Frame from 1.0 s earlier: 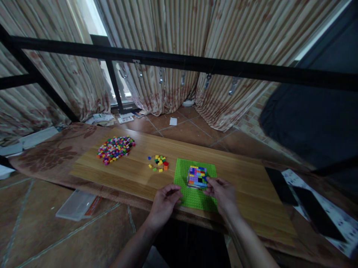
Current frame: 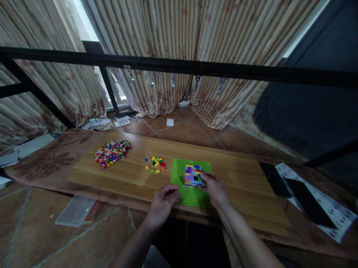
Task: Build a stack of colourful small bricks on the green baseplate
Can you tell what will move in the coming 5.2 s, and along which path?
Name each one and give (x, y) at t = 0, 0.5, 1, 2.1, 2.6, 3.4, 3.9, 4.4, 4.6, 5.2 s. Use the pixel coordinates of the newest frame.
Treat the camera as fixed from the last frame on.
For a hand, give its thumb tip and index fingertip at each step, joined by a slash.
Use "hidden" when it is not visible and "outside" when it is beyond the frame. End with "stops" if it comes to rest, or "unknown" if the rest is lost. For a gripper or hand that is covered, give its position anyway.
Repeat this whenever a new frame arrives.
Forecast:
left hand: (182, 192)/(180, 190) (173, 195)/(172, 191) (157, 184)/(155, 181) (153, 186)/(154, 185) (153, 187)/(154, 185) (176, 185)/(179, 183) (189, 168)/(189, 162) (198, 172)/(198, 164) (198, 172)/(198, 166) (175, 169)/(175, 166)
right hand: (199, 172)/(201, 174) (202, 172)/(203, 176) (212, 180)/(211, 180) (202, 175)/(206, 180) (201, 175)/(204, 180) (202, 181)/(202, 184) (201, 175)/(198, 176) (201, 174)/(200, 175) (201, 174)/(201, 175) (219, 187)/(217, 187)

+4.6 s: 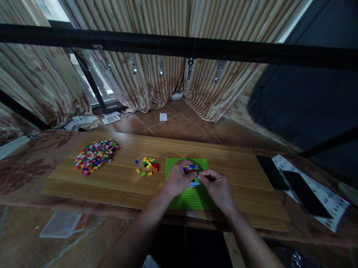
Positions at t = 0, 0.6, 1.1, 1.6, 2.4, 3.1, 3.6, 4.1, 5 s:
small yellow brick: (150, 173) (150, 173) (150, 173) (150, 173) (167, 186) (191, 204) (200, 180) (199, 178) (197, 178)
left hand: (194, 174)/(194, 166) (169, 173)/(168, 168) (181, 181)/(183, 173) (168, 184)/(170, 178) (146, 179)/(150, 173) (191, 200)/(194, 208) (187, 177)/(188, 175) (194, 175)/(189, 162) (192, 175)/(188, 162)
right hand: (198, 176)/(197, 176) (217, 188)/(216, 187) (198, 197)/(197, 186) (197, 193)/(202, 177) (199, 200)/(199, 189) (195, 212)/(189, 204) (203, 183)/(199, 180) (200, 180)/(198, 178) (198, 176)/(198, 179)

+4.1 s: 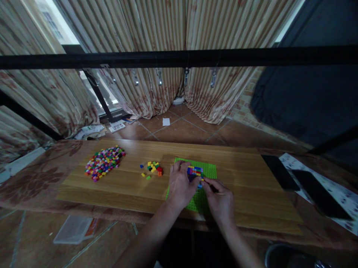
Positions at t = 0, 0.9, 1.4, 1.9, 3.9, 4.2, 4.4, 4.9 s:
left hand: (198, 177)/(192, 165) (196, 176)/(191, 164) (196, 177)/(191, 165) (197, 177)/(193, 165) (184, 171)/(180, 164) (184, 189)/(183, 181) (190, 190)/(190, 180) (146, 193)/(146, 186)
right hand: (203, 182)/(201, 180) (202, 178)/(202, 181) (201, 179)/(202, 181) (200, 179)/(203, 183) (214, 181)/(209, 183) (204, 187)/(201, 181) (207, 184)/(201, 180) (194, 211)/(192, 203)

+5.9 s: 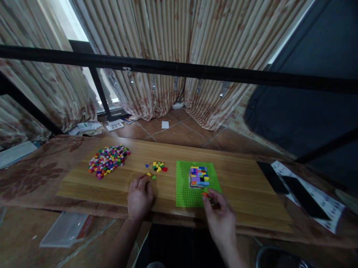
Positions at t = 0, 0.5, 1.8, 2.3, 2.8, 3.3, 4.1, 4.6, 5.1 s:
small orange brick: (205, 195) (206, 179) (207, 179) (207, 179) (206, 178) (205, 177) (208, 177) stops
left hand: (149, 184)/(150, 179) (149, 183)/(150, 179) (196, 188)/(198, 178) (205, 185)/(207, 179) (204, 183)/(206, 180) (202, 181)/(204, 178) (207, 181)/(207, 177) (206, 180)/(207, 180) (206, 180)/(206, 182)
right hand: (206, 197)/(206, 191) (206, 180)/(207, 181) (212, 176)/(211, 176) (209, 177)/(206, 176) (207, 177)/(205, 177) (210, 174)/(207, 176) (212, 179)/(207, 177) (215, 177)/(207, 178) (209, 174)/(205, 178)

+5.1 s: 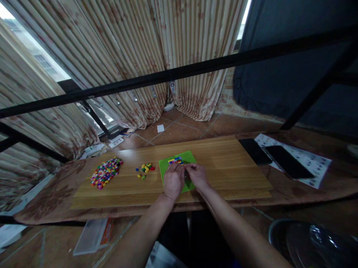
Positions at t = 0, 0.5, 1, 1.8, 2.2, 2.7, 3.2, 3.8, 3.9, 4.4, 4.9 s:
small yellow brick: (139, 176) (139, 176) (139, 176) (139, 178) (151, 174) (170, 168) hidden hidden hidden hidden hidden
left hand: (183, 169)/(185, 171) (166, 183)/(162, 174) (168, 187)/(169, 172) (139, 180)/(142, 174) (140, 180)/(143, 177) (170, 172)/(174, 166) (178, 169)/(182, 166) (177, 166)/(182, 163) (177, 167)/(182, 162) (179, 167)/(181, 161) (178, 164)/(180, 160)
right hand: (184, 164)/(184, 168) (198, 173)/(197, 170) (201, 182)/(201, 178) (201, 173)/(204, 171) (200, 172)/(202, 170) (200, 171)/(200, 170) stops

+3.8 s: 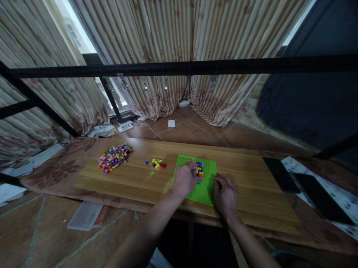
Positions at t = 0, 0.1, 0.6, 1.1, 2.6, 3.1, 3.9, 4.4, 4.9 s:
left hand: (193, 170)/(199, 168) (194, 171)/(199, 167) (195, 172)/(198, 166) (195, 168)/(197, 164) (197, 167)/(197, 164) (197, 171)/(196, 165) (189, 166)/(188, 163) (147, 182)/(148, 179) (161, 178)/(163, 177)

